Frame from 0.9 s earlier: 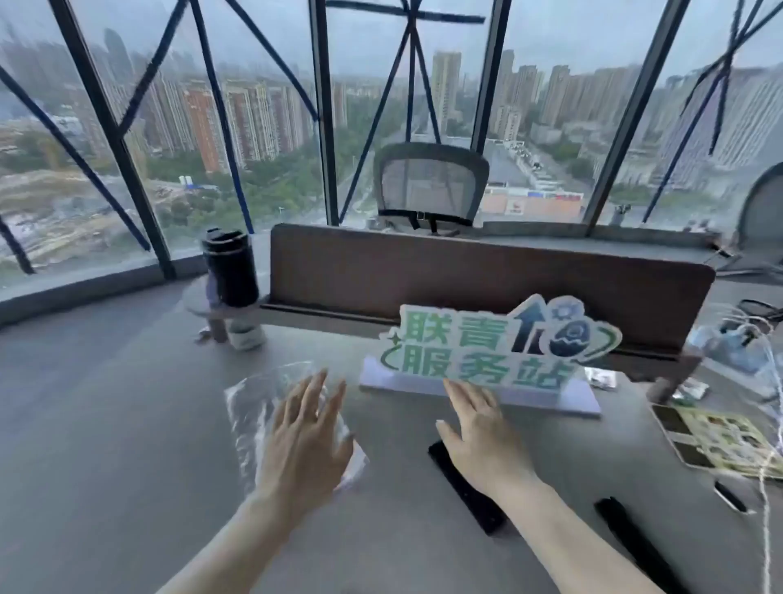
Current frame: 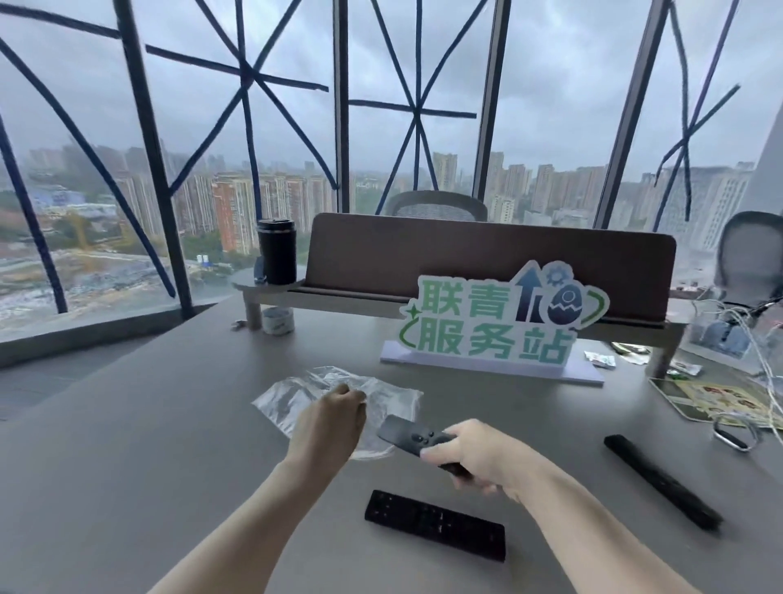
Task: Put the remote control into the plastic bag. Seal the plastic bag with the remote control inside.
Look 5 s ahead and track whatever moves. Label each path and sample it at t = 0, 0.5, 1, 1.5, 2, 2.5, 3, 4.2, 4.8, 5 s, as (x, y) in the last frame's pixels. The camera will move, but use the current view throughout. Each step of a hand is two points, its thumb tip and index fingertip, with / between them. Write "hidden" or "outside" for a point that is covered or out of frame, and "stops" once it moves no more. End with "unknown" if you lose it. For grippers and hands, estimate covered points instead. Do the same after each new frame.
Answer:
clear plastic zip bag: (340, 410) (330, 426) (348, 427) (426, 444) (420, 446) (412, 447) (403, 462) (496, 459) (519, 460) (526, 459)
small dark remote with round pad: (426, 446) (350, 448) hidden hidden hidden hidden hidden (431, 494) (458, 509) (457, 505)
wide black remote with buttons: (436, 524) (436, 524) (515, 493) (487, 476) (487, 476) (487, 476) hidden (470, 524) (510, 535) (509, 531)
long slim black remote: (662, 481) (662, 481) (662, 481) (662, 481) (657, 479) (485, 513) (420, 476) (504, 513) (535, 521) (539, 520)
left hand: (358, 403)/(357, 414) (341, 421)/(350, 421) (401, 416)/(409, 411) (480, 405)/(484, 401) (445, 434)/(452, 436) (429, 420)/(438, 420) (416, 446)/(423, 432) (403, 332)/(406, 329) (463, 340)/(466, 342) (462, 339)/(461, 341)
right hand: (423, 459)/(438, 465) (450, 505)/(468, 502) (523, 504)/(541, 518) (544, 455)/(541, 483) (668, 499)/(685, 497) (512, 506)/(517, 523) (448, 488)/(461, 459) (579, 330)/(573, 345) (478, 338)/(489, 347) (475, 341)/(486, 347)

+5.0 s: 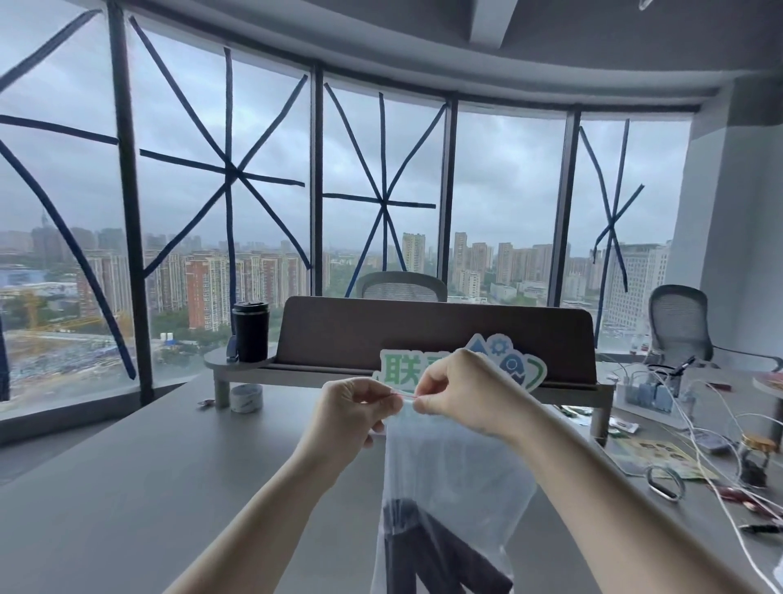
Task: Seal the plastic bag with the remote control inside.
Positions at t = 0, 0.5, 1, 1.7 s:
clear plastic zip bag: (450, 500) (454, 499) (402, 475) (350, 466)
small dark remote with round pad: (399, 551) (393, 543) (341, 513) (298, 513)
wide black remote with buttons: (434, 561) (427, 558) (371, 535) (326, 522)
long slim black remote: (462, 554) (459, 555) (407, 545) (360, 527)
left hand: (401, 402)/(401, 404) (406, 388)/(403, 396) (350, 362)/(352, 368) (286, 369)/(289, 372)
right hand: (411, 403)/(420, 408) (411, 389)/(419, 397) (456, 385)/(462, 398) (415, 369)/(429, 384)

